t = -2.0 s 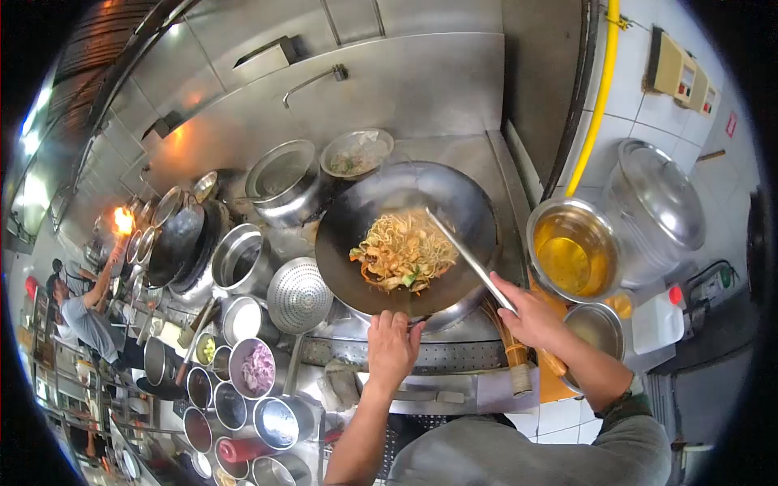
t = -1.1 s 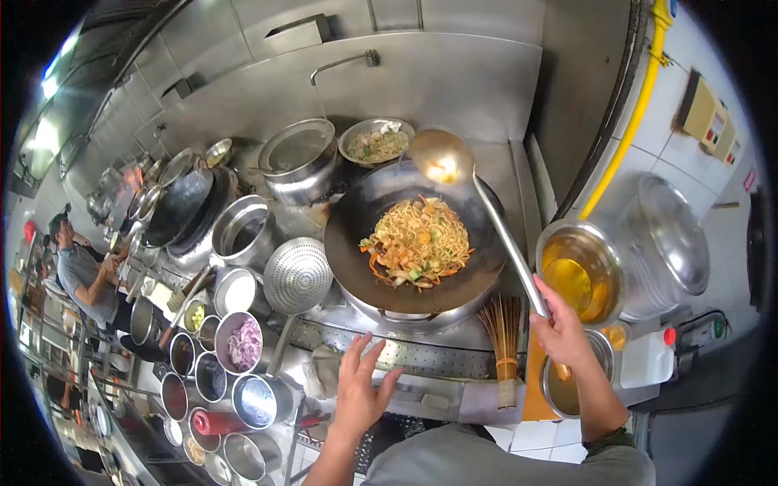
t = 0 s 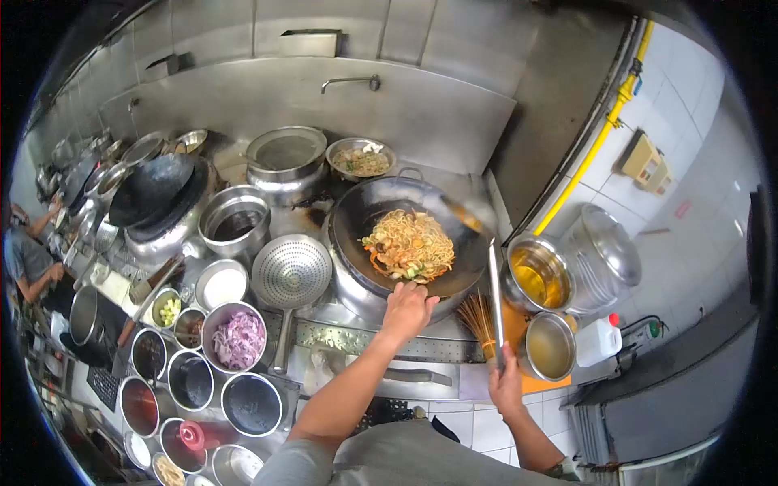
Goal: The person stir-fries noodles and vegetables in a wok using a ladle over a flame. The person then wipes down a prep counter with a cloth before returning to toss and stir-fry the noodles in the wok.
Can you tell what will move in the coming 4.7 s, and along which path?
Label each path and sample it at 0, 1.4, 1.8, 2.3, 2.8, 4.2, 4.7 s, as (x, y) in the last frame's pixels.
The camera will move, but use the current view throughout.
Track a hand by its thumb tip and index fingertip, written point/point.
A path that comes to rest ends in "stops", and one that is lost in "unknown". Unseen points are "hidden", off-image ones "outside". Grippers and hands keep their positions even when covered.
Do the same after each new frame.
steel ladle with wooden handle: (494, 273) (327, 150) (317, 145) (333, 148) (320, 149) (545, 265) (545, 275)
left hand: (436, 299)/(423, 301) (376, 396)/(355, 379) (364, 467)/(351, 468) (347, 482)/(334, 481) outside (354, 431)/(344, 420) (366, 434)/(358, 422)
right hand: (495, 368)/(507, 340) (335, 172)/(333, 167) (326, 143)/(329, 141) (342, 155)/(346, 156) (338, 134)/(338, 136) (564, 308)/(562, 282) (410, 309)/(418, 290)

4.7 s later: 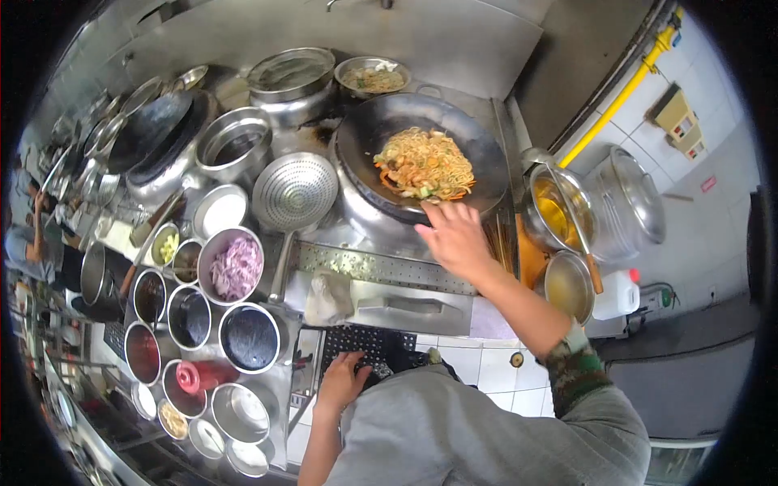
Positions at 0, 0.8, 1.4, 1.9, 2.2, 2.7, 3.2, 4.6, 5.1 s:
steel ladle with wooden handle: (568, 209) (568, 209) (568, 209) (568, 209) (568, 209) (568, 209) (568, 207) (578, 317) (482, 198)
left hand: (369, 370)/(361, 356) (343, 414)/(337, 405) (310, 429)/(306, 419) (310, 429)/(304, 424) (311, 430)/(304, 424) (314, 434)/(304, 426) (334, 416)/(330, 410) (372, 386)/(367, 373) (371, 376)/(363, 363)
right hand: (421, 229)/(430, 208) (393, 377)/(392, 375) (405, 323)/(396, 325) (405, 321)/(396, 323) (405, 320)/(397, 323) (405, 323)/(397, 327) (584, 240)/(589, 229) (592, 352)/(589, 324) (499, 233)/(503, 202)

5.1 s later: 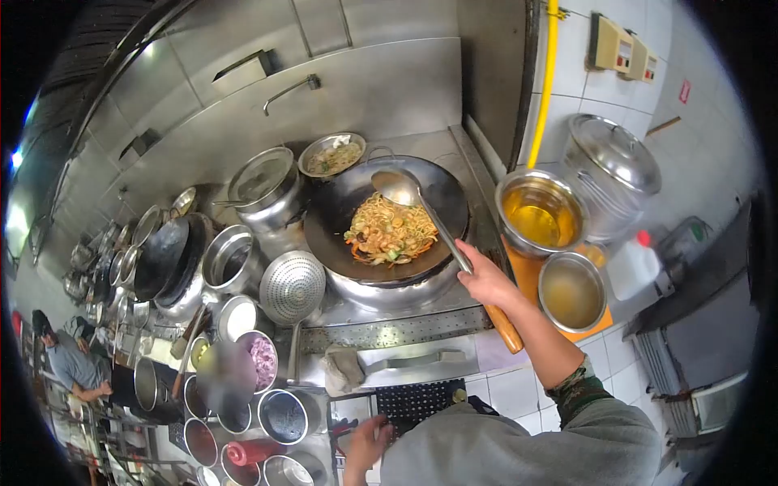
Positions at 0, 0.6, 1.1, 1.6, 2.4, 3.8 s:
steel ladle with wooden handle: (447, 241) (570, 260) (535, 242) (482, 225) (451, 240) (500, 246)
red squeeze bottle: (252, 452) (252, 452) (252, 452) (252, 452) (238, 453) (308, 277)
left hand: (391, 429)/(383, 419) (405, 284)/(394, 283) (412, 291)/(401, 277) (251, 470)/(224, 484) (241, 444)/(222, 454) (343, 271)/(319, 254)
right hand: (462, 274)/(460, 241) (588, 284)/(587, 253) (561, 271)/(550, 243) (479, 266)/(474, 238) (445, 269)/(439, 245) (524, 286)/(520, 251)

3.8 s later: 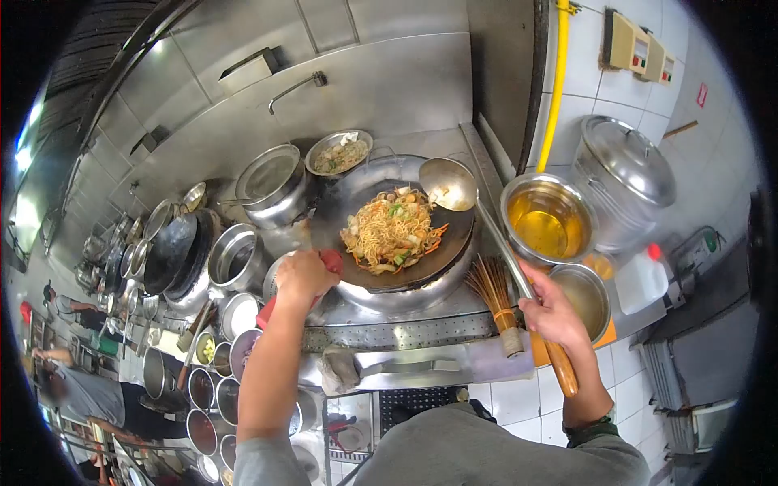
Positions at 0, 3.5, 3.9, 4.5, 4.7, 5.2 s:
red squeeze bottle: (304, 282) (241, 444) stops

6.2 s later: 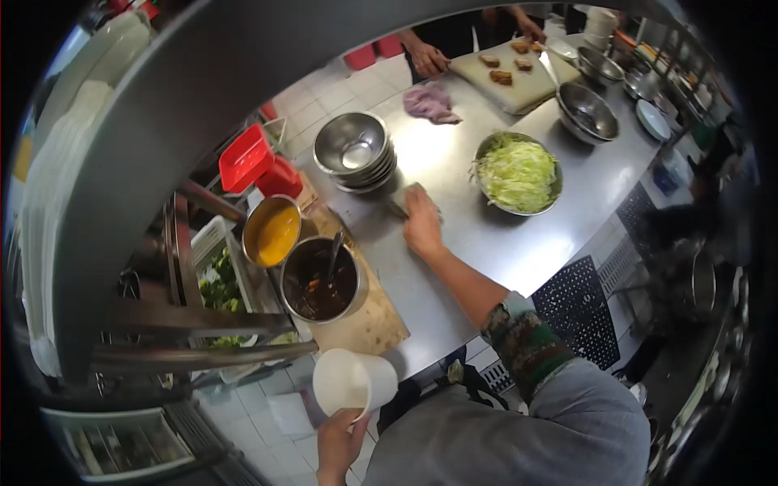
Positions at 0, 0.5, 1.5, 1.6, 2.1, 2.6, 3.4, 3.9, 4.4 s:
grey wiping cloth: (406, 202) (429, 330) (331, 403) (356, 394) (460, 314) (527, 230) (533, 250) (522, 183) (444, 252)
white paper tub: (354, 383) (322, 412) (283, 425) (279, 426) (338, 400) (410, 293) (410, 300) (410, 322) (370, 369)
steel bowl of shredded cabbage: (518, 174) (518, 174) (518, 174) (518, 174) (518, 174) (518, 174) (540, 135) (547, 123) (547, 123)
left hand: (368, 417)/(364, 412) (340, 438)/(336, 434) (291, 453)/(289, 447) (288, 454)/(287, 448) (346, 441)/(340, 434) (428, 332)/(425, 328) (433, 339)/(428, 326) (430, 362)/(431, 355) (390, 407)/(388, 397)
right hand: (415, 216)/(414, 191) (453, 329)/(425, 327) (349, 416)/(328, 412) (382, 408)/(358, 409) (477, 327)/(467, 309) (535, 247)/(535, 224) (558, 173)/(557, 179) (521, 184)/(531, 165) (467, 258)/(443, 243)

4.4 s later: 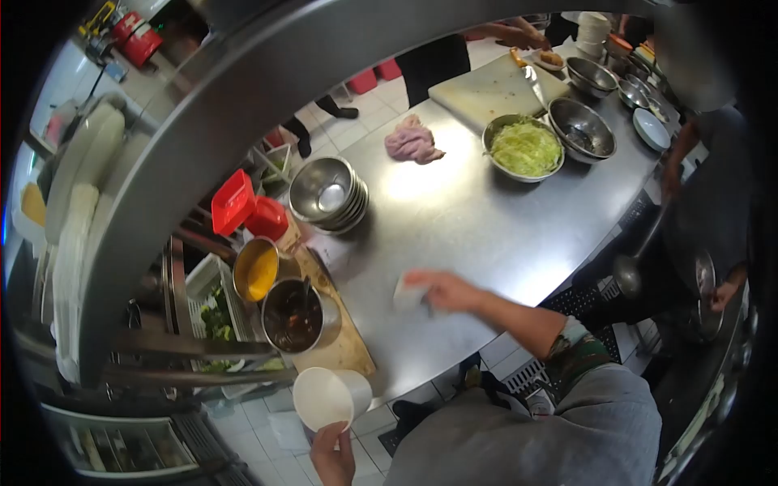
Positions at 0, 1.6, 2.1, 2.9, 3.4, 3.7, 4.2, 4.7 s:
grey wiping cloth: (408, 293) hidden hidden (232, 425) (303, 414) (335, 401) (345, 439) (417, 426)
white paper tub: (331, 399) hidden hidden (248, 451) (227, 476) (224, 465) (237, 457) (255, 449)

